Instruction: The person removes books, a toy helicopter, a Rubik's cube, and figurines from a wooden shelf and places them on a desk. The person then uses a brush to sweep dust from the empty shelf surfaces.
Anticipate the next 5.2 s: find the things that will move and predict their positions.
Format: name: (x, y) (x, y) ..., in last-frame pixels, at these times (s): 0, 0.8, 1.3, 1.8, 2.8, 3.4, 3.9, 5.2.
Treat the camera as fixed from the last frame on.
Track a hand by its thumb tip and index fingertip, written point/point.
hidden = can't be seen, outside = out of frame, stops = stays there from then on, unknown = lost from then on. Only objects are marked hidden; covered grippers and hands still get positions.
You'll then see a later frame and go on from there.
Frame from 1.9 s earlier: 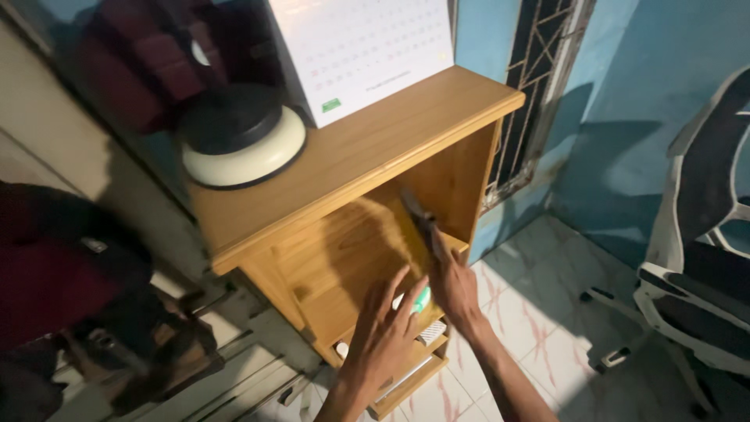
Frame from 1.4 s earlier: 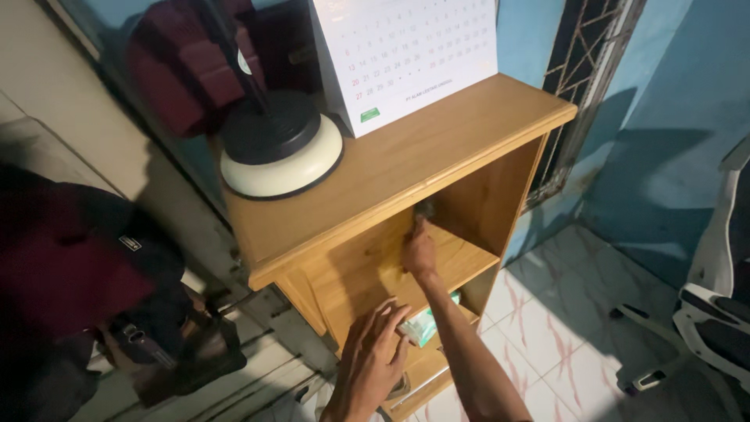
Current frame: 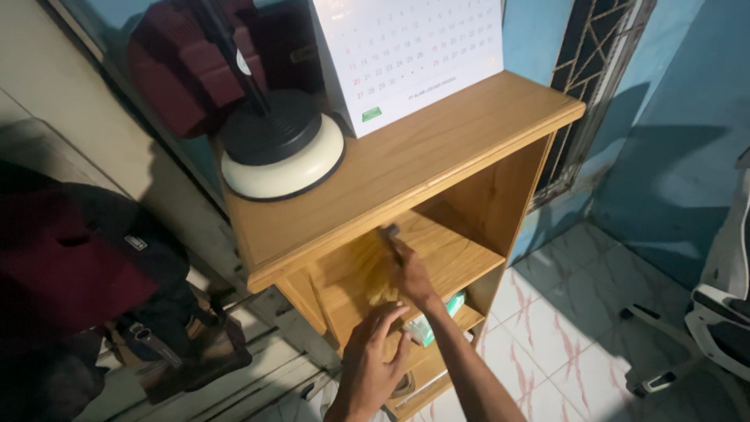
yellow-bristled brush head: (381, 264) (377, 262) (341, 288) (372, 324) (482, 302) (450, 326) (420, 343) (453, 269)
left hand: (407, 335)/(403, 307) (406, 321)/(403, 303) (392, 332)/(390, 328) (438, 364)/(436, 362) (447, 391)/(444, 390) (460, 384)/(457, 382) (473, 390)/(470, 388) (456, 265)/(420, 244)
right hand: (392, 255)/(396, 236) (386, 261)/(386, 237) (360, 277)/(345, 246) (408, 349)/(384, 307) (501, 339)/(497, 321) (475, 367)/(467, 326) (472, 377)/(463, 337) (473, 325)/(455, 290)

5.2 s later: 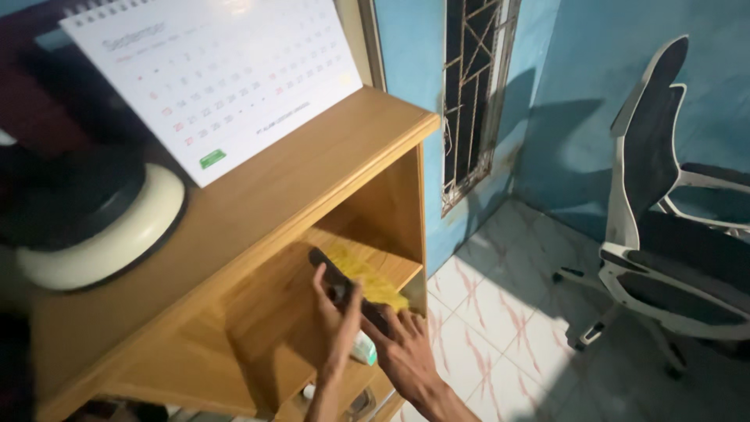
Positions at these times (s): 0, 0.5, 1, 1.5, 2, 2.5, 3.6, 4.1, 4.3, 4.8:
yellow-bristled brush head: (357, 287) (347, 252) (417, 348) (343, 243) (412, 342) (358, 252) (267, 309) (269, 330) (271, 334) (414, 398)
left hand: (360, 283)/(325, 265) (330, 234)/(314, 229) (411, 315)/(416, 297) (330, 228)/(314, 223) (409, 308)/(410, 292) (346, 233)/(320, 225) (281, 279)/(269, 277) (307, 350)/(296, 339) (309, 363)/(308, 363) (363, 380)/(367, 385)
right hand: (384, 343)/(359, 311) (423, 322)/(422, 291) (485, 317)/(498, 296) (467, 343)/(474, 323) (482, 332)/(490, 317) (461, 348)/(462, 334) (285, 275)/(289, 264) (268, 288)/(268, 283) (261, 309)/(259, 296) (365, 378)/(353, 365)

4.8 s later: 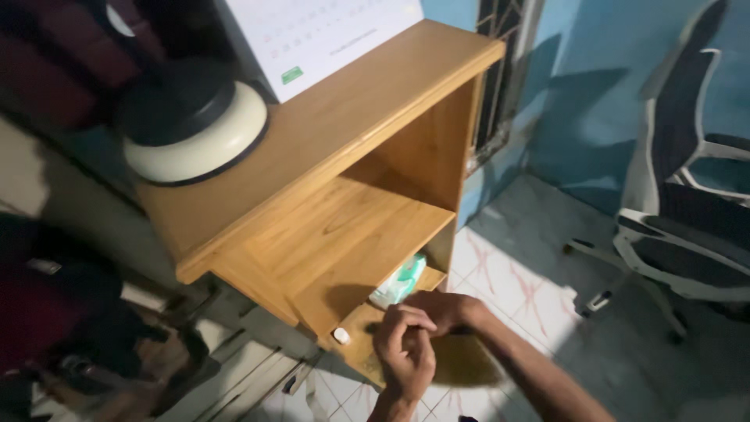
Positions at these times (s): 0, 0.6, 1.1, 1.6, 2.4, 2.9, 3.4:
yellow-bristled brush head: (455, 352) (370, 327) (426, 266) (386, 366) (379, 290) (364, 267) (399, 238)
left hand: (418, 325)/(425, 328) (441, 343)/(451, 350) (444, 359)/(455, 365) (465, 370)/(476, 380) (409, 328)/(417, 316) (370, 328)/(373, 323) (370, 324)/(374, 319)
right hand: (407, 330)/(393, 319) (386, 320)/(381, 302) (426, 281)/(420, 260) (417, 374)/(386, 346) (406, 323)/(396, 289) (365, 264)/(366, 245) (400, 229)/(404, 218)

